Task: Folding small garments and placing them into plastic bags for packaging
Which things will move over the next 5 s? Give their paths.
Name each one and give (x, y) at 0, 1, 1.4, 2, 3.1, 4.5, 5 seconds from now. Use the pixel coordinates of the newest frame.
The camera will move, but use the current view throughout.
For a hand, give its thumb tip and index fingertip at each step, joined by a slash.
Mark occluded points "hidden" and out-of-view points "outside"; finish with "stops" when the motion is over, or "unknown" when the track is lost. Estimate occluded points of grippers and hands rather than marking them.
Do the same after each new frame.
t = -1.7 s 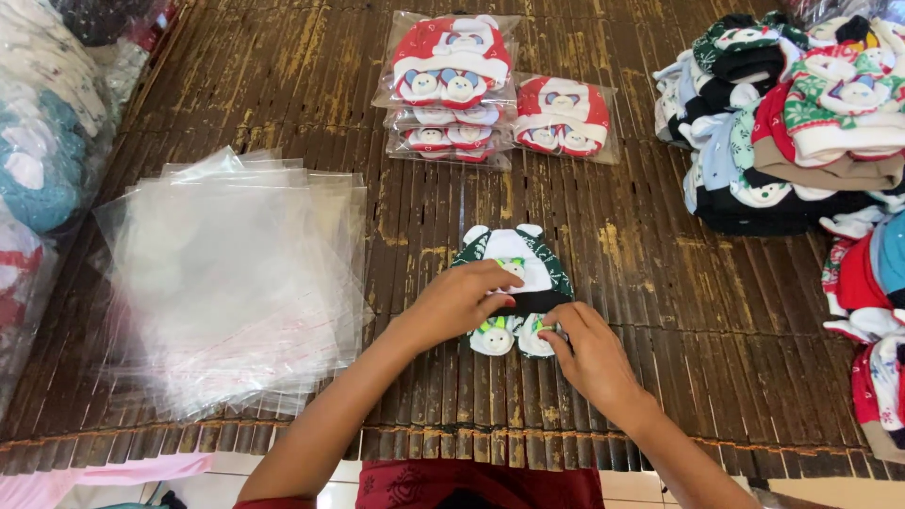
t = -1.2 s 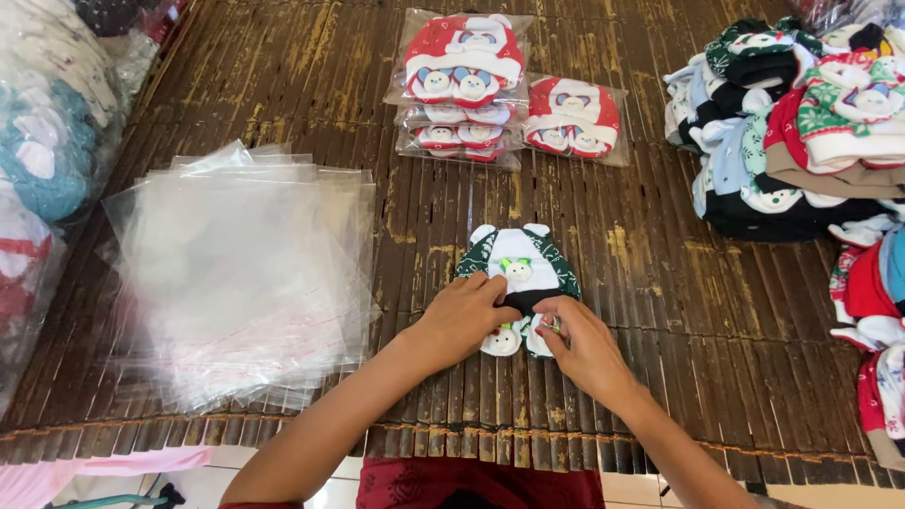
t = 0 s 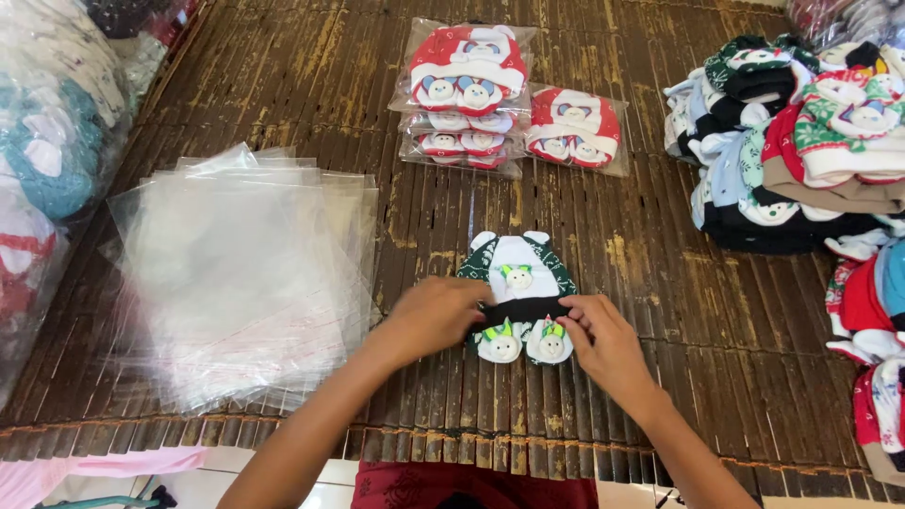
dark green snowflake hat with matching booties: (518, 288) (512, 283) (512, 283) (520, 290) (517, 338) (521, 324) (505, 322)
clear plastic bag: hidden (400, 223) (436, 254) (444, 239) (441, 243) (459, 251) (469, 254)
left hand: (471, 315)/(484, 309) (455, 277)/(450, 277) (509, 353)/(498, 285) (471, 304)/(467, 302) (486, 311)/(493, 298) (507, 320)/(517, 284) (512, 331)/(534, 296)
right hand: (562, 317)/(559, 301) (497, 326)/(495, 278) (503, 299)/(504, 303) (540, 294)/(562, 300) (529, 336)/(545, 304) (563, 337)/(563, 316) (551, 338)/(558, 316)

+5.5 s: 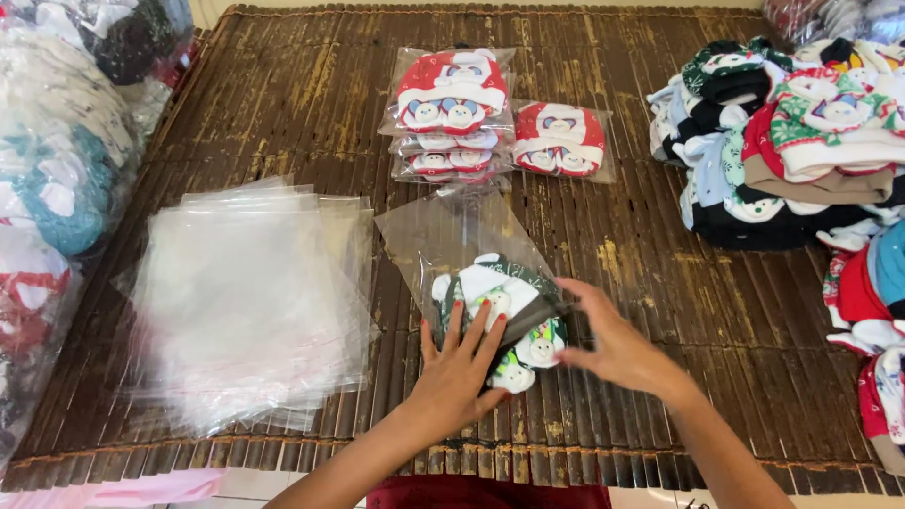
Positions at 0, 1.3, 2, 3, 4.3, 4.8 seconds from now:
dark green snowflake hat with matching booties: (501, 314) (514, 298) (521, 300) (519, 289) (504, 254) (508, 255)
clear plastic bag: (474, 276) (510, 277) (518, 280) (520, 276) (509, 275) (516, 286)
left hand: (503, 391)/(502, 316) (461, 348)/(482, 317) (478, 376)/(485, 322) (486, 344)/(485, 319) (509, 347)/(528, 330) (447, 312)/(446, 310)
right hand: (560, 355)/(558, 281) (577, 330)/(563, 300) (600, 353)/(579, 332) (537, 362)/(537, 324) (496, 323)/(486, 277) (617, 321)/(609, 332)

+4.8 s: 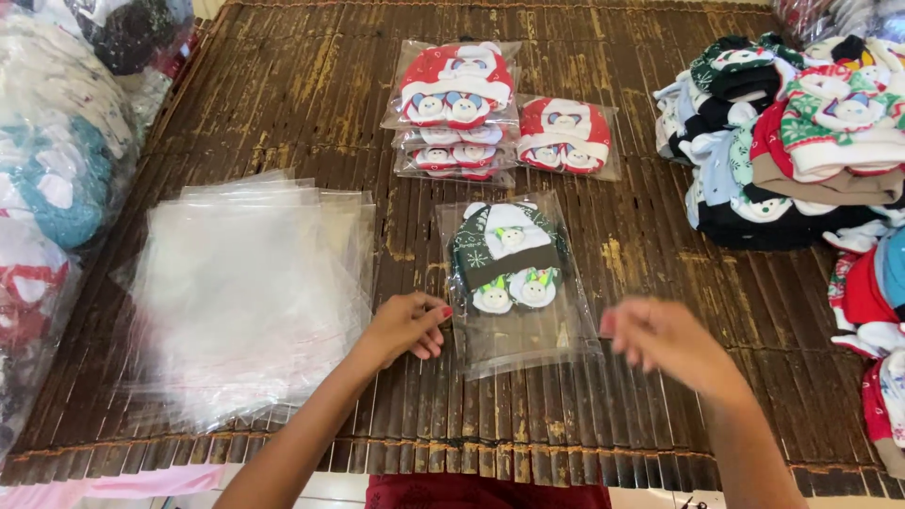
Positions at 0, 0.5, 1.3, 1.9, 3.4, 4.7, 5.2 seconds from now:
dark green snowflake hat with matching booties: (506, 252) (510, 252) (511, 262) (546, 255) (587, 126) (569, 112) (570, 122)
clear plastic bag: (515, 283) (517, 283) (513, 266) (546, 257) (589, 126) (569, 116) (572, 124)
left hand: (446, 310)/(444, 308) (460, 320)/(459, 316) (458, 332)/(450, 316) (492, 282)/(493, 261) (556, 222)/(561, 198) (550, 170)/(545, 150) (556, 211)/(562, 184)
right hand: (616, 317)/(609, 328) (595, 294)/(597, 303) (592, 290)/(593, 285) (606, 285)/(603, 252) (663, 217)/(650, 167) (589, 134)/(605, 130) (688, 221)/(672, 182)

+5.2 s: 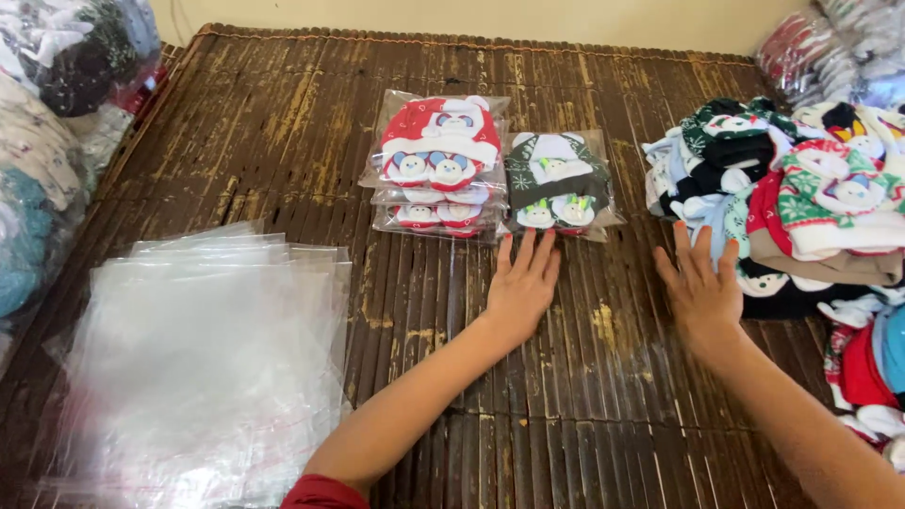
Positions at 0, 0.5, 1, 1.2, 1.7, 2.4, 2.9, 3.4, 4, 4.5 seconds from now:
red, green and white patterned hat: (841, 201) (841, 201) (868, 259) (866, 251) (848, 316) (762, 378) (749, 392) (777, 379) (808, 260) (471, 422)
red and green patterned bootie: hidden hidden hidden hidden (827, 284) (718, 344) (737, 366) (735, 348) (569, 372) (440, 391)
red and green patterned bootie: hidden hidden hidden hidden outside hidden hidden (869, 385) (648, 390) (508, 393)
stack of assorted baby hats: (785, 252) (796, 261) (796, 302) (785, 303) (781, 351) (764, 450) (737, 443) (736, 433) (769, 457) (769, 457)
left hand: (542, 278)/(549, 249) (525, 375)/(538, 344) (624, 382)/(645, 322) (856, 356)/outside (744, 357)/(764, 351) (668, 433)/(698, 428) (654, 377)/(612, 329) (679, 377)/(657, 343) (536, 352)/(572, 348) (439, 354)/(421, 315)
right hand: (681, 290)/(665, 246) (697, 294)/(696, 273) (672, 337)/(681, 331) (658, 345)/(673, 339) (635, 347)/(644, 348) (775, 385)/(773, 323) (724, 474)/(791, 362) (728, 460)/(760, 352) (863, 298)/(875, 287) (456, 483)/(461, 402)

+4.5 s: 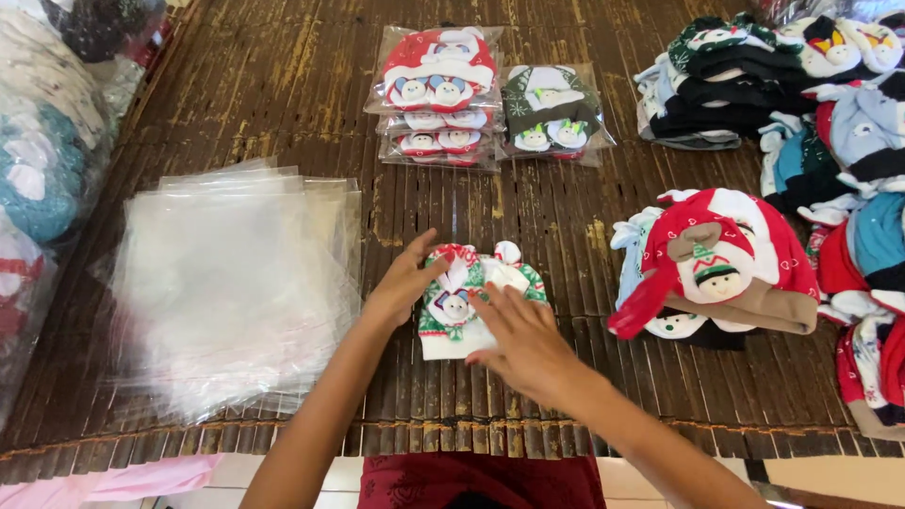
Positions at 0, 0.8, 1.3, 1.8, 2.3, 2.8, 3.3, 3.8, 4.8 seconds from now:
red, green and white patterned hat: (481, 305) (482, 317) (486, 315) (477, 306) (485, 298) (487, 308) (498, 283) (489, 291) (491, 290)
red and green patterned bootie: (452, 287) (448, 293) (450, 293) (442, 288) (443, 277) (527, 274) (486, 335) (469, 340) (467, 335)
red and green patterned bootie: (512, 287) (512, 305) (542, 276) (562, 268) stops
left hand: (450, 258)/(431, 233) (439, 308)/(434, 259) (430, 276)/(422, 246) (403, 248)/(389, 219) (430, 331)/(418, 328) (456, 339)/(456, 333) (465, 302)/(465, 292) (454, 338)/(468, 318) (444, 340)/(454, 326)
right hand: (469, 355)/(471, 293) (566, 330)/(583, 333) (557, 295)/(559, 282) (463, 333)/(451, 299) (445, 327)/(440, 292) (570, 255)/(554, 258) (502, 362)/(500, 350) (505, 379)/(482, 356) (484, 375)/(471, 354)

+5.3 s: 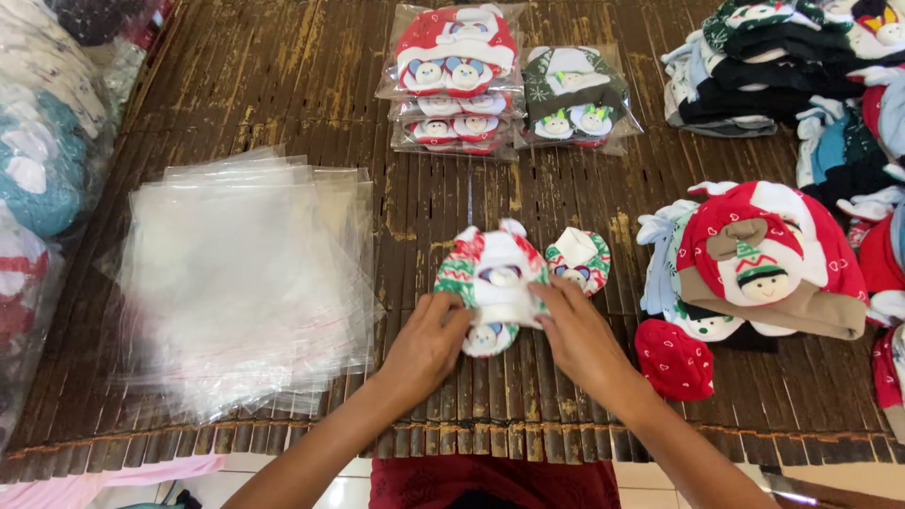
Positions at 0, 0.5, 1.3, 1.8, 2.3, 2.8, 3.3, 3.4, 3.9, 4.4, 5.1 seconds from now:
red, green and white patterned hat: (493, 277) (497, 264) (500, 256) (499, 256) (502, 259) (506, 256) (505, 258) (505, 260) (501, 267) stops
red and green patterned bootie: (488, 336) (488, 336) (488, 336) (488, 336) (488, 336) (494, 322) (488, 318) (485, 322) (478, 334) stops
red and green patterned bootie: (578, 260) (584, 243) (516, 311) (529, 298) (538, 313) (531, 316) (530, 313) (527, 316) (530, 321) (540, 322) (540, 322)
left hand: (462, 324)/(468, 322) (495, 299)/(499, 288) (482, 288)/(487, 280) (516, 280)/(518, 279) (505, 299)/(510, 292) (485, 298)/(504, 294) (458, 327)/(478, 308) (464, 320)/(473, 306) (451, 344)/(459, 336) (452, 341)/(458, 312) (451, 327)/(456, 316)
right hand: (544, 315)/(531, 285) (573, 285)/(572, 247) (526, 337)/(527, 323) (514, 313)/(513, 311) (585, 321)/(559, 304) (553, 303)/(546, 295) (532, 340)/(529, 317) (536, 331)/(533, 309) (544, 333)/(543, 321) (497, 365)/(500, 336) (479, 367)/(473, 355)

